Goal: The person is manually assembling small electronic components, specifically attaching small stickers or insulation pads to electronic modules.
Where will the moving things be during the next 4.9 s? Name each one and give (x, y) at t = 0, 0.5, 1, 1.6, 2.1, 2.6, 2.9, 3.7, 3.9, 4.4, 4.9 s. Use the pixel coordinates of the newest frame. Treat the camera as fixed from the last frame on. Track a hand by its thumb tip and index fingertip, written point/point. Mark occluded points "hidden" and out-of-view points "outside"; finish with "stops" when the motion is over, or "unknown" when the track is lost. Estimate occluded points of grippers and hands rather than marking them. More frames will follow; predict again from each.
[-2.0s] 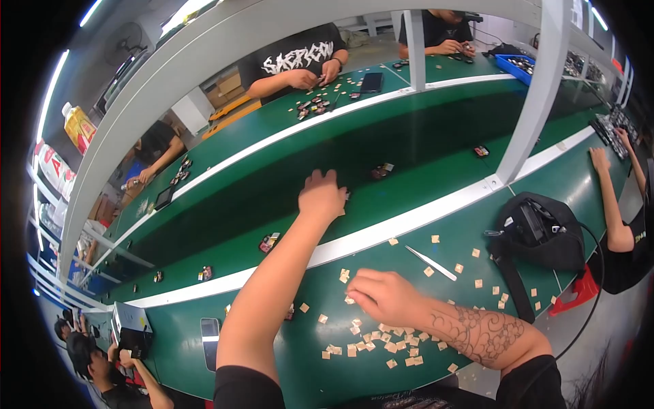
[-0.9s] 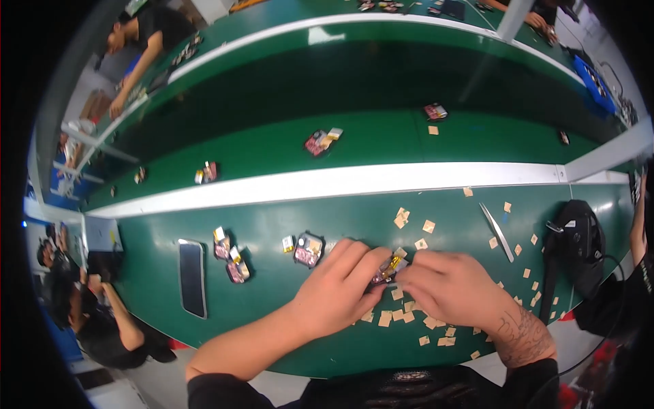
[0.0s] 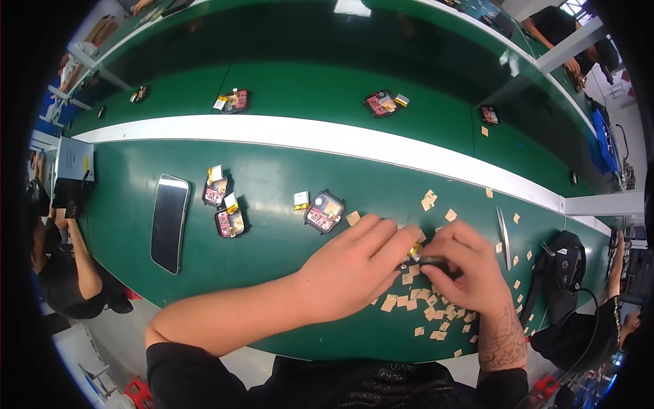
black watch module with battery: (411, 254) (399, 241) (394, 243) (396, 247) (400, 250) (400, 259) (396, 250) (405, 250) stops
dark metal tweezers: (434, 263) (424, 254) (422, 256) (429, 272) (438, 278) (416, 264) (431, 261) (425, 259) (437, 260) (429, 266) (434, 264)
left hand: (392, 273)/(419, 233) (383, 267)/(414, 229) (381, 267)/(416, 231) (382, 262)/(407, 214) (383, 266)/(411, 219) (385, 270)/(405, 238) (379, 272)/(397, 257) (382, 272)/(396, 255) (382, 274)/(398, 255) stops
right hand: (428, 267)/(426, 255) (438, 269)/(424, 248) (425, 264)/(422, 250) (420, 275)/(418, 266) (411, 283)/(430, 269) (411, 268)/(406, 252) (415, 260)/(410, 246) (417, 262)/(413, 244) (424, 265)/(419, 247) (412, 265)/(410, 244) (412, 264)/(410, 246)

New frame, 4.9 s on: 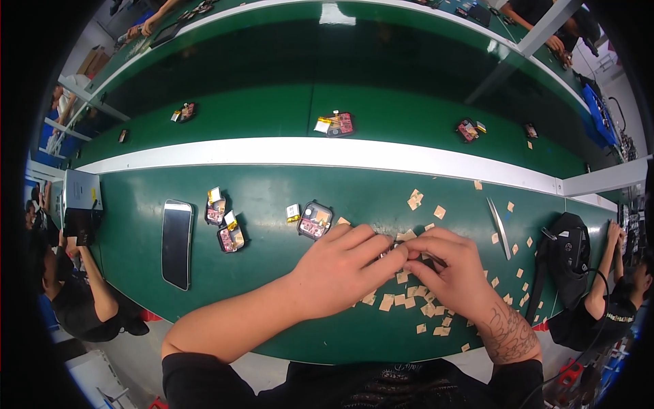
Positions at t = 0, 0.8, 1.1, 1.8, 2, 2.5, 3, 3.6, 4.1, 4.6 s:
black watch module with battery: (399, 252) (405, 257) (406, 257) (477, 206) (498, 123) (513, 125) (527, 128) stops
black watch module with battery: (468, 131) (468, 131) (468, 131) (468, 131) (468, 131) (468, 131) (464, 151) (380, 235) (405, 242) (399, 243)
dark metal tweezers: (429, 262) (422, 259) (440, 234) (456, 184) hidden hidden hidden hidden hidden (416, 242)
left hand: (383, 276)/(395, 253) (383, 276)/(394, 257) (381, 278)/(391, 263) (408, 192)/(412, 177) (449, 117)/(448, 108) (483, 148)/(493, 120) (474, 160)/(486, 128) (378, 254)/(401, 211) (387, 266)/(418, 223) (386, 263)/(407, 219)
right hand: (408, 263)/(403, 246) (407, 259)/(400, 249) (420, 240)/(417, 228) (441, 218)/(457, 190) (440, 208)/(444, 194) (421, 217)/(418, 217) (432, 234)/(424, 231) (418, 257)/(416, 241) (429, 266)/(428, 252) (420, 249)/(422, 243)

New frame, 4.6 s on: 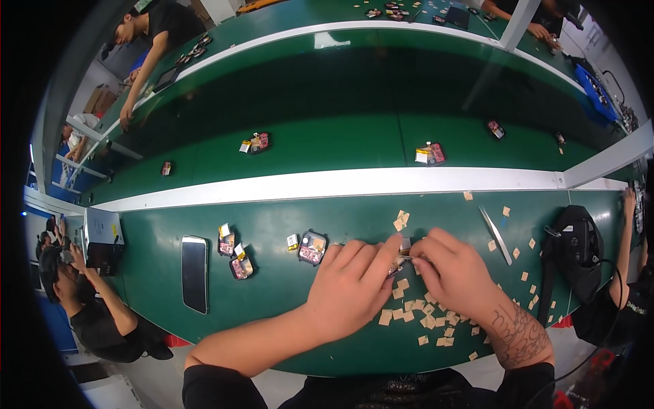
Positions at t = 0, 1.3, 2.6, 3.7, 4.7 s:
dark metal tweezers: (411, 258) (429, 273) (437, 256) (439, 258) (430, 263)
left hand: (384, 280)/(397, 237) (387, 277)/(399, 233) (387, 282)/(401, 262) (385, 283)/(400, 262) (387, 282)/(397, 259)
right hand: (416, 263)/(417, 258) (419, 274)/(425, 263) (423, 261)/(413, 244) (426, 263)/(416, 249) (413, 267)/(406, 251)

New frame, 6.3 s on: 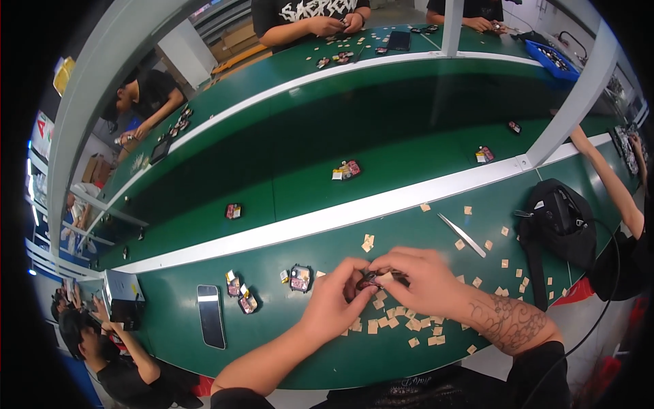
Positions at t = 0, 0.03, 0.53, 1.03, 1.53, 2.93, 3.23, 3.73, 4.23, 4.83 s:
black watch module with battery: (368, 279) (370, 280) (411, 161) (434, 147) stops
black watch module with battery: (484, 154) (484, 154) (484, 154) (484, 154) (474, 158) (397, 266) (386, 273) stops
dark metal tweezers: (398, 276) (397, 277) (383, 245) hidden hidden (393, 272) (402, 273) (404, 264) (409, 268) (411, 263)
left hand: (375, 290)/(368, 265) (375, 289)/(369, 267) (392, 165)/(393, 153) (490, 166)/(491, 139) (477, 161)/(480, 154) (375, 290)/(370, 265) (375, 290)/(366, 264) (373, 292)/(374, 262) (374, 295)/(376, 282) (370, 295)/(373, 286)
right hand: (383, 278)/(375, 264) (383, 278)/(374, 263) (392, 249)/(394, 238) (372, 280)/(369, 271) (373, 285)/(365, 272) (410, 281)/(398, 274) (398, 274)/(395, 270) (392, 266)/(387, 255) (394, 277)/(391, 268) (398, 273)/(390, 263)

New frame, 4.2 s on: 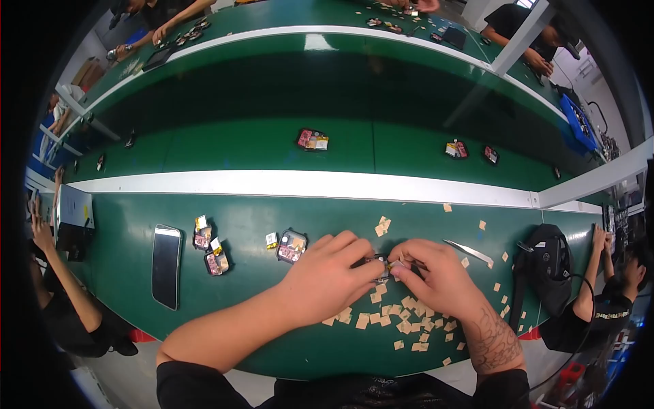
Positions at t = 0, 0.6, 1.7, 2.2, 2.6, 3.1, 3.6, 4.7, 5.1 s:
black watch module with battery: (382, 268) (379, 265) (382, 273) (381, 273) (381, 273) (383, 273) (380, 267) (411, 265) (418, 222)
left hand: (366, 285)/(375, 272) (361, 284)/(369, 276) (370, 284)/(376, 267) (373, 284)/(378, 264) (373, 285)/(380, 264) (370, 286)/(377, 268) (365, 286)/(374, 272) (361, 268)/(367, 239) (376, 217)/(380, 201)
right hand: (394, 272)/(394, 261) (400, 268)/(394, 255) (391, 274)/(386, 257) (390, 274)/(387, 259) (390, 274)/(387, 259) (390, 264)/(387, 257) (393, 265)/(390, 250) (385, 262)/(385, 254) (407, 241)/(418, 225)

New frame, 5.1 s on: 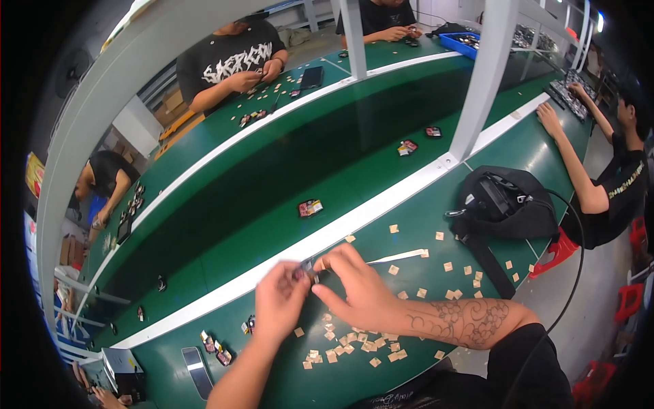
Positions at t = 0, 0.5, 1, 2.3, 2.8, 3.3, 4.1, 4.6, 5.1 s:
black watch module with battery: (304, 274) hidden hidden (375, 173) stops
black watch module with battery: (408, 147) (408, 147) (411, 159) (319, 297) (320, 297) (324, 296) (323, 296) (319, 296) (330, 299)
left hand: (308, 276)/(304, 264) (386, 163)/(379, 151) (415, 164)/(421, 158) unknown
right hand: (320, 286)/(323, 270) (317, 324)/(327, 319) (317, 307)/(308, 300) (335, 289)/(326, 286) (334, 288)/(324, 285) (339, 291)/(328, 288) (338, 289)/(327, 286) (332, 290)/(323, 288) (337, 268)/(326, 264)

